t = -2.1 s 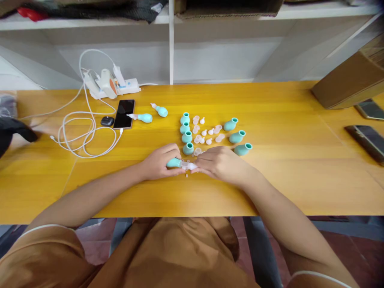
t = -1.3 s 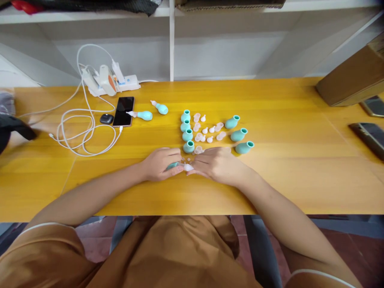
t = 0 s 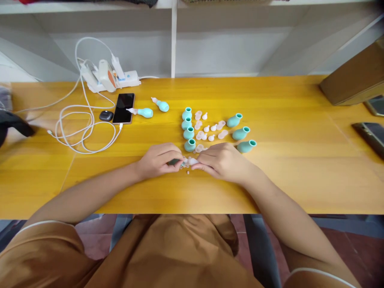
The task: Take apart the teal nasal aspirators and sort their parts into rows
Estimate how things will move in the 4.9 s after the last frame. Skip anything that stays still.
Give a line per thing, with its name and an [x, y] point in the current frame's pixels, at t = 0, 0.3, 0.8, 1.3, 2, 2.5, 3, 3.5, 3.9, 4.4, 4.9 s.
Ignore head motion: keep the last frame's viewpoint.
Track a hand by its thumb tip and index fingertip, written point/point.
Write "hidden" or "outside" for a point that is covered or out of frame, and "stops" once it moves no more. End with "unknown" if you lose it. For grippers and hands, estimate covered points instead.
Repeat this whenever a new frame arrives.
teal aspirator bulb: [173, 162] [173, 165] [173, 162] [172, 162] [187, 144] [183, 145] [178, 166] [168, 162] [167, 160] [174, 164] [174, 158]
white aspirator tip: [193, 162] [192, 164] [192, 164] [191, 165] [218, 141] [206, 144] [187, 164] [187, 166] [190, 162] [223, 112] [211, 117]
clear aspirator tube: [185, 162] [185, 163] [184, 163] [183, 164] [207, 142] [199, 145] [187, 153] [176, 161] [175, 158] [180, 165] [180, 156]
left hand: [182, 161]/[184, 162] [181, 162]/[184, 164] [182, 160]/[183, 161] [180, 158]/[180, 160] [176, 160]/[177, 161] [165, 146]/[171, 138] [188, 174]/[187, 163] [186, 171]/[182, 165] [185, 164]/[184, 162] [182, 164]/[185, 162] [173, 161]/[181, 157]
right hand: [192, 169]/[201, 167] [191, 171]/[200, 168] [192, 171]/[200, 168] [191, 171]/[199, 169] [218, 145]/[227, 158] [205, 144]/[216, 157] [189, 171]/[194, 173] [188, 170]/[188, 172] [192, 168]/[194, 171] [225, 110]/[231, 123] [211, 112]/[221, 118]

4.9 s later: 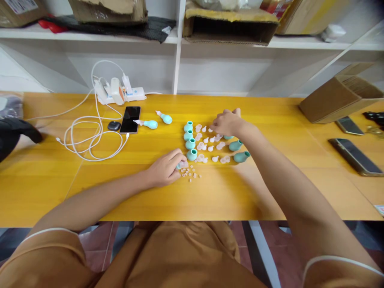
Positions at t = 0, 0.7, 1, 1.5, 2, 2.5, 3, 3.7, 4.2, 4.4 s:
teal aspirator bulb: [179, 166] [176, 155] [179, 161] [180, 157] [180, 156] [181, 156] [182, 159] [224, 124] stops
clear aspirator tube: [184, 165] [185, 155] [187, 161] [221, 116] [218, 124] [215, 126] stops
left hand: [177, 169]/[185, 165] [183, 162]/[176, 144] [181, 165]/[179, 153] [183, 161]/[179, 149] [183, 161]/[182, 150] [184, 161]/[183, 150] [188, 167]/[179, 146] [179, 159]/[183, 153] [150, 134]/[156, 117] [146, 129]/[148, 123]
right hand: [210, 126]/[220, 131] [176, 154]/[191, 158] [189, 153]/[201, 161] [223, 114]/[226, 118] [225, 121]/[220, 123] [222, 124]/[217, 127] [191, 156]/[189, 152] [230, 118]/[228, 119] [227, 122]/[226, 121] [225, 121]/[226, 122]

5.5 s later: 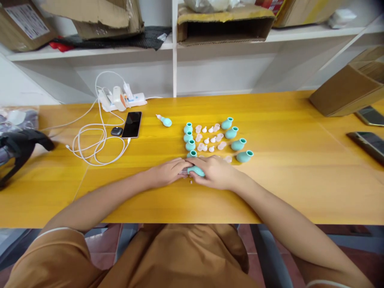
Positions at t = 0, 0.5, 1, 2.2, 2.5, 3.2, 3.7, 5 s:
teal aspirator bulb: [196, 171] [201, 171] [203, 167] stops
white aspirator tip: hidden [183, 171] [181, 167] [176, 162] stops
clear aspirator tube: [185, 170] [189, 171] [188, 168] [190, 167] stops
left hand: [188, 177]/[194, 168] [186, 175]/[190, 172] [184, 168]/[190, 168] [178, 172]/[189, 166] [178, 164]/[182, 160] [179, 162]/[179, 163] [179, 163]/[180, 164] [187, 171]/[186, 163]
right hand: [191, 172]/[186, 163] [196, 171]/[185, 170] [196, 168]/[186, 163] [197, 167]/[188, 161] [199, 166]/[190, 160] [198, 166]/[191, 161] [199, 166]/[192, 160] [196, 167]/[191, 160]

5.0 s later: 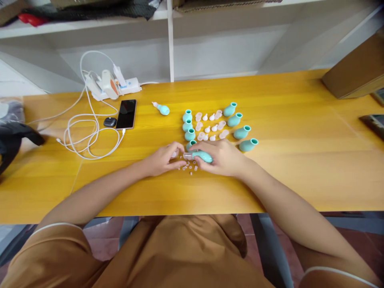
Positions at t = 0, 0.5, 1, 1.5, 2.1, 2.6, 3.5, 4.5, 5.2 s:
teal aspirator bulb: [203, 157] [196, 161] [203, 154] [201, 151] [229, 119] [198, 91] [185, 104] stops
white aspirator tip: [175, 154] [172, 156] [170, 158] [171, 158] [170, 155] [169, 153] [168, 150] [171, 144] [170, 142]
clear aspirator tube: [188, 156] [179, 161] [181, 157] [183, 160] [183, 161] [183, 150] [181, 147] [195, 104] [195, 104]
left hand: [186, 163]/[184, 154] [185, 165]/[179, 167] [186, 163]/[181, 161] [187, 165]/[175, 163] [186, 161]/[177, 160] [183, 154]/[175, 156] [180, 151]/[172, 155] [179, 148]/[173, 139] [177, 148]/[168, 136]
right hand: [195, 158]/[190, 151] [190, 169]/[184, 161] [195, 162]/[189, 154] [196, 158]/[191, 152] [223, 125]/[222, 107] [195, 91]/[198, 87] [173, 136]/[175, 131] [199, 98]/[195, 97] [175, 146]/[173, 144]

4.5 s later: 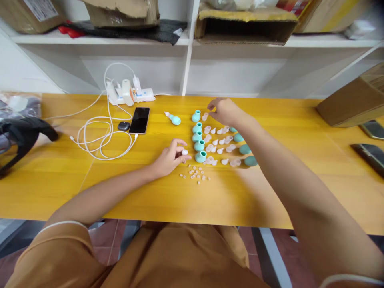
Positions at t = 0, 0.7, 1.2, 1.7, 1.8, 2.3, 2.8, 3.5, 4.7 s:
teal aspirator bulb: [175, 120] [175, 120] [175, 120] [175, 120] [175, 120] [173, 119] [192, 141] [210, 163] [214, 165]
white aspirator tip: [184, 152] [185, 150] [202, 114] [212, 117] stops
white aspirator tip: [167, 114] [167, 114] [167, 114] [167, 114] [167, 114] [167, 114] [172, 138] [192, 163] [186, 165]
clear aspirator tube: [170, 116] [170, 116] [170, 116] [170, 116] [170, 116] [170, 116] [180, 139] [199, 163] [200, 165]
left hand: [190, 157]/[185, 148] [189, 156]/[181, 144] [185, 155]/[182, 144] [185, 156]/[186, 151] [185, 156]/[186, 151] [183, 155]/[185, 151] [177, 142]/[176, 137] [195, 172]/[194, 164] [187, 169]/[188, 168]
right hand: [210, 113]/[205, 111] [188, 154]/[186, 152] [203, 117]/[199, 114] [212, 121]/[211, 119] [215, 120]/[212, 117] [171, 123]/[173, 116] [192, 145]/[185, 135] [200, 166]/[205, 160] [202, 173]/[204, 163]

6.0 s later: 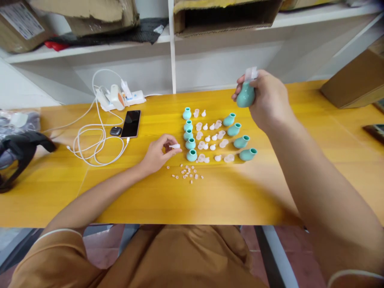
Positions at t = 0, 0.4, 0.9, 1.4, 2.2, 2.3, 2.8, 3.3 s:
teal aspirator bulb: [245, 94] [266, 85] [258, 91] [260, 81] [272, 96] [264, 95] [249, 92] [233, 102]
white aspirator tip: [176, 146] [213, 105] [215, 108] [217, 111] stops
clear aspirator tube: [251, 74] [277, 64] [262, 72] [262, 76] [261, 82] [256, 79] [224, 99] [218, 110]
left hand: [181, 150]/[175, 145] [212, 107]/[216, 106] [210, 111]/[212, 110] [270, 67]/[265, 60] [254, 74]/[244, 74] [261, 67]/[252, 70] [223, 103]/[225, 100] [218, 108]/[225, 98]
right hand: [248, 78]/[239, 85] [272, 60]/[265, 73] [251, 77]/[251, 83] [239, 90]/[250, 78] [268, 94]/[255, 92] [256, 88]/[254, 88] [240, 90]/[246, 89] [230, 99]/[237, 94]

